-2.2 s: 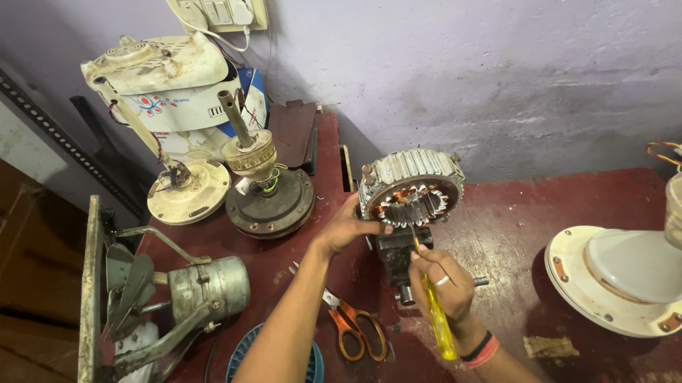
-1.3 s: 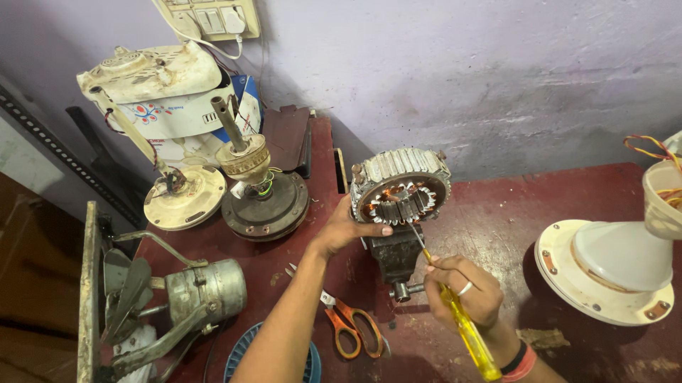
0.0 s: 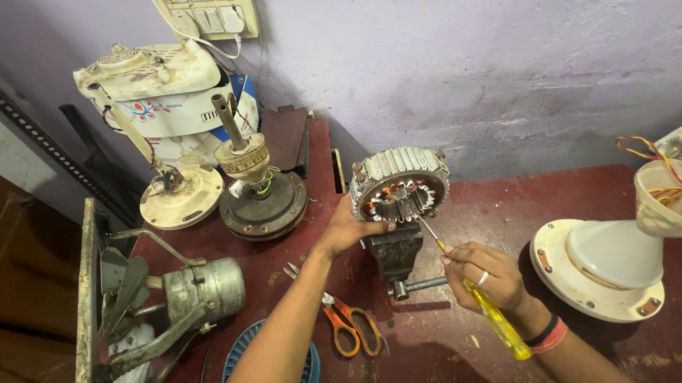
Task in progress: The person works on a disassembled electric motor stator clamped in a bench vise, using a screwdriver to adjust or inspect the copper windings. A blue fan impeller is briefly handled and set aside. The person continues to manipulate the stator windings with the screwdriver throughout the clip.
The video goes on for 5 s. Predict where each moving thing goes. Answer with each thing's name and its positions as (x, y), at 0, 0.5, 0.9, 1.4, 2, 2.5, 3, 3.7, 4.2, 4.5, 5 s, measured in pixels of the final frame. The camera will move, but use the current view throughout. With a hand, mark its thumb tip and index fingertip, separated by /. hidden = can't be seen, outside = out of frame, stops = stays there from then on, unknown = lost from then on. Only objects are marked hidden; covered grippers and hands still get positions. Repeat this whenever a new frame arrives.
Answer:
yellow-handled screwdriver: (471, 284) (469, 282) (469, 289) (467, 282) (447, 287) (505, 275) (483, 316) stops
left hand: (393, 230)/(388, 192) (394, 228)/(386, 189) (393, 228)/(386, 187) (393, 229)/(388, 191) (394, 229)/(389, 191) (392, 228)/(389, 193) (393, 228)/(391, 196) (391, 227)/(390, 193) (392, 229)/(390, 194) (384, 232)/(378, 189) (345, 221)/(343, 210)
right hand: (446, 262)/(451, 264) (449, 264)/(453, 265) (444, 268)/(451, 269) (441, 257)/(446, 257) (430, 270)/(435, 272) (493, 280)/(496, 277) (459, 222)/(462, 174) (415, 218)/(410, 183) (416, 222)/(409, 185) (421, 227)/(426, 187) (442, 238)/(442, 227)

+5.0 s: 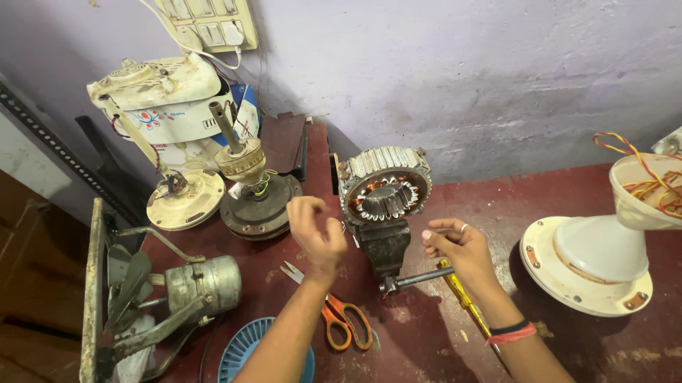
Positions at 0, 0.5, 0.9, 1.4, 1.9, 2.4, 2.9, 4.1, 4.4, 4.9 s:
left hand: (332, 218)/(330, 209) (397, 245)/(408, 216) (399, 248)/(414, 214) (398, 250)/(408, 221) (380, 242)/(386, 220) (392, 251)/(399, 227) (387, 245)/(393, 225) (345, 170)/(370, 171) stops
right hand: (429, 236)/(430, 226) (442, 249)/(440, 247) (443, 272)/(442, 268) (427, 235)/(428, 228) (404, 208)/(407, 198) (398, 207)/(398, 198) (412, 225)/(417, 208) (389, 204)/(393, 199) (403, 231)/(409, 221) (403, 219)/(406, 219)

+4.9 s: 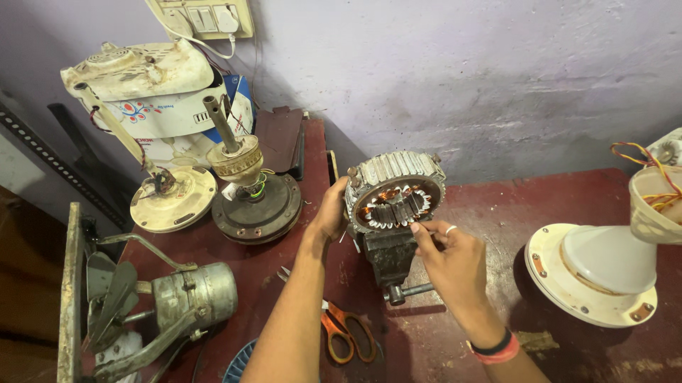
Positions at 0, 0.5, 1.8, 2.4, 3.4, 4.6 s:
right hand: (416, 227)/(417, 225) (411, 216)/(413, 223) (412, 222)/(423, 225) (415, 224)/(414, 224) (426, 230)/(421, 234) (423, 226)/(436, 218)

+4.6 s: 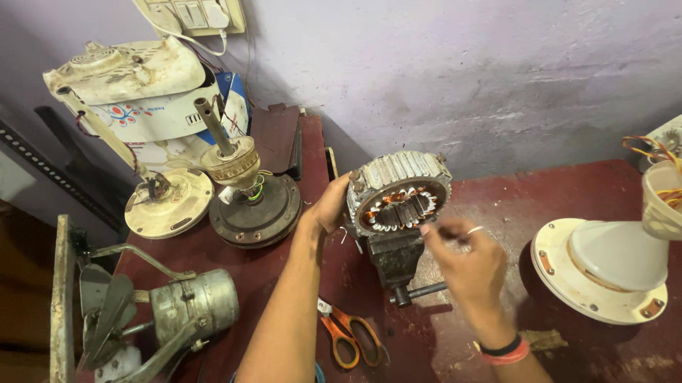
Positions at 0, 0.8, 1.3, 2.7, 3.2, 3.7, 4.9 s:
left hand: (358, 168)/(381, 176) (357, 176)/(377, 181) (326, 157)/(334, 161) (454, 264)/(446, 261) (442, 341)/(437, 336) (418, 238)/(417, 228) (419, 239)/(420, 227)
right hand: (427, 228)/(441, 220) (416, 225)/(411, 186) stops

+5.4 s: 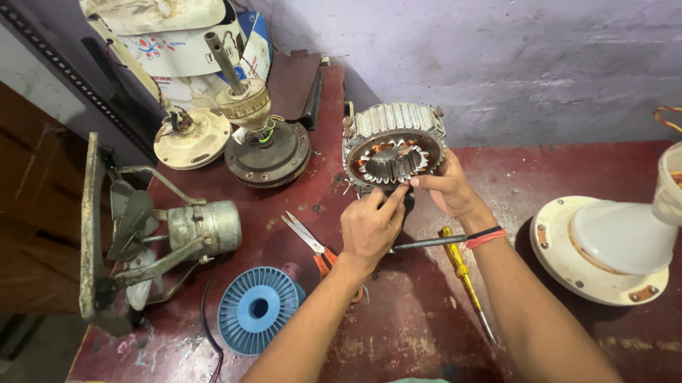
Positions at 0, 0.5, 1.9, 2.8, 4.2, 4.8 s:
left hand: (399, 200)/(406, 182) (401, 210)/(405, 185) (415, 286)/(406, 277) (401, 189)/(400, 186) (402, 205)/(403, 187) (400, 207)/(395, 195)
right hand: (412, 180)/(411, 144) (411, 181)/(408, 148) (410, 178)/(407, 141) (415, 203)/(414, 206) (404, 181)/(404, 139) (409, 185)/(407, 145)

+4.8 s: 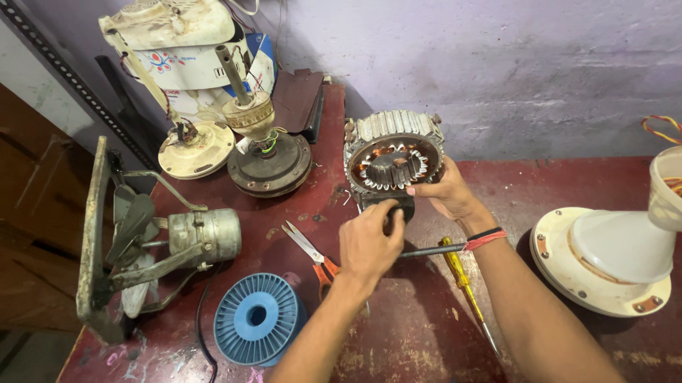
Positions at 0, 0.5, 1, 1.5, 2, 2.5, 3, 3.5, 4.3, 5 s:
left hand: (402, 211)/(397, 199) (432, 205)/(417, 211) (431, 215)/(426, 219) (401, 191)/(390, 197) (398, 191)/(385, 194) (401, 200)/(390, 196) (410, 203)/(420, 182) (407, 200)/(416, 182) (376, 195)/(387, 168) (380, 195)/(386, 165)
right hand: (410, 191)/(407, 153) (421, 180)/(409, 155) (410, 187)/(407, 156) (409, 189)/(407, 154) (408, 188)/(406, 154) (418, 203)/(438, 165) (433, 236)/(442, 223) (425, 257)/(428, 245) (397, 169)/(404, 163) (402, 212)/(412, 202)

